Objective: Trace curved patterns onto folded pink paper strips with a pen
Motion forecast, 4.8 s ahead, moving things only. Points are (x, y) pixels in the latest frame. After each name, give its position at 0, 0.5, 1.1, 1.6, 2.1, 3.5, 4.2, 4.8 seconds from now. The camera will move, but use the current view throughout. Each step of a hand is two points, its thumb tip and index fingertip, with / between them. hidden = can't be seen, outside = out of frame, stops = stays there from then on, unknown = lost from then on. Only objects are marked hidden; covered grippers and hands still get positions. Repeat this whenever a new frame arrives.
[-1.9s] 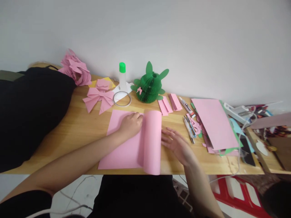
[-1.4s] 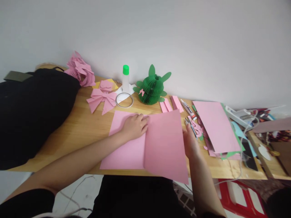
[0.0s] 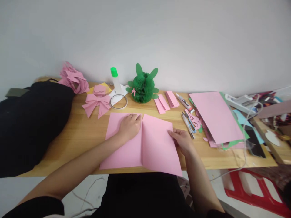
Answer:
pink paper half-sheet: (124, 142) (126, 144) (131, 145) (133, 144) (133, 145) (145, 159) stops
pink paper sheet: (159, 144) (162, 144) (167, 140) (168, 141) (167, 141) (170, 173) (173, 147) (142, 139)
left hand: (138, 120)/(140, 117) (138, 121)/(140, 116) (139, 123)/(141, 116) (144, 132)/(142, 122) (144, 132)/(141, 121) (163, 129)/(162, 129) (173, 138)/(154, 111) (140, 127)/(134, 111)
right hand: (165, 130)/(168, 135) (167, 135)/(171, 134) (172, 136)/(176, 134) (174, 142)/(176, 137) (175, 145)/(177, 142) (177, 156)/(174, 149) (171, 130)/(167, 125) (163, 109)/(164, 106)

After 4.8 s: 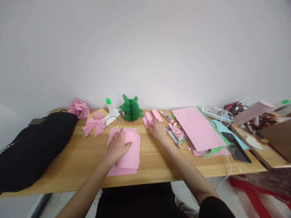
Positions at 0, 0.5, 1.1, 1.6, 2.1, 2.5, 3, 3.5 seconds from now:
folded pink paper strip: (145, 123) (147, 122) (148, 120) (154, 116) stops
folded pink paper strip: (149, 117) (148, 118) (148, 119) (154, 115) (156, 114) (156, 115) hidden hidden
glue tube: (167, 118) (167, 118) (167, 118) (167, 118) (167, 118) (165, 116) (156, 116) (157, 117)
left hand: (129, 141)/(124, 128) (146, 132)/(145, 128) (146, 131)/(146, 126) (149, 128)/(147, 122) (158, 124)/(157, 119) unknown

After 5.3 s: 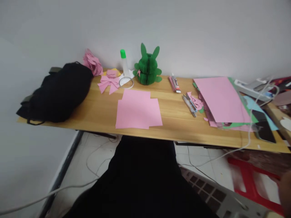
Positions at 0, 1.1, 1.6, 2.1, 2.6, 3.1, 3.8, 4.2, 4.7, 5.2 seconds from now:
pink paper sheet: (139, 113) (141, 115) (140, 110) (179, 59) (171, 59) (181, 73) (164, 67) (166, 68) (165, 69) (164, 70)

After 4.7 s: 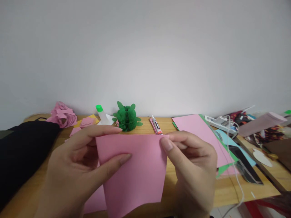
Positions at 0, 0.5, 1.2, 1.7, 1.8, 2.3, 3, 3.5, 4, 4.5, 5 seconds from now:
pink paper sheet: (133, 173) (133, 171) (140, 177) (144, 176) (144, 177) (149, 172) (134, 173) (151, 192) (150, 189) (150, 193) (150, 193)
right hand: (160, 140)/(164, 141) (161, 141)/(164, 142) (163, 139)/(165, 140) (169, 137)/(172, 136) (167, 137)/(170, 136) (172, 130)/(175, 132) (170, 153)/(172, 161) (169, 214)/outside (169, 210)/outside (171, 216)/outside (173, 216)/outside

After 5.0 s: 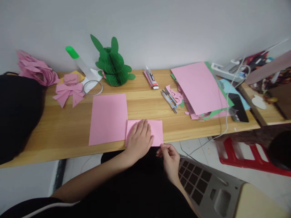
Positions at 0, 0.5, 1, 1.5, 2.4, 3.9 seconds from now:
pink paper sheet: (145, 133) (145, 133) (145, 133) (146, 133) (145, 133) (122, 109)
left hand: (152, 135)/(149, 124) (152, 135)/(150, 123) (153, 135)/(150, 125) (146, 137)/(142, 126) (140, 128)/(140, 121) (111, 101)/(113, 108)
right hand: (162, 144)/(161, 150) (155, 129)/(148, 121) (161, 128)/(159, 121) (162, 128)/(160, 121) (149, 126)/(147, 121) (167, 97)/(165, 100)

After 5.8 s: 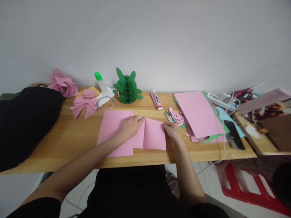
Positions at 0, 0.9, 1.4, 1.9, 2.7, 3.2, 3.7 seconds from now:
pink paper sheet: (150, 134) (151, 128) (150, 123) (154, 126) (154, 132) (149, 131) (149, 154)
small pink paper piece: hidden hidden (132, 126) (133, 127) (142, 131) (147, 132) (146, 154)
left hand: (136, 123)/(143, 118) (136, 122)/(139, 118) (139, 127)/(138, 121) (139, 126)/(138, 119) (152, 125)/(153, 130) (139, 120)/(146, 130) (146, 135)/(144, 135)
right hand: (161, 124)/(165, 130) (157, 124)/(159, 122) (155, 120)/(156, 118) (161, 125)/(162, 123) (161, 128)/(163, 127) (160, 127)/(163, 125) (157, 134)/(155, 131)

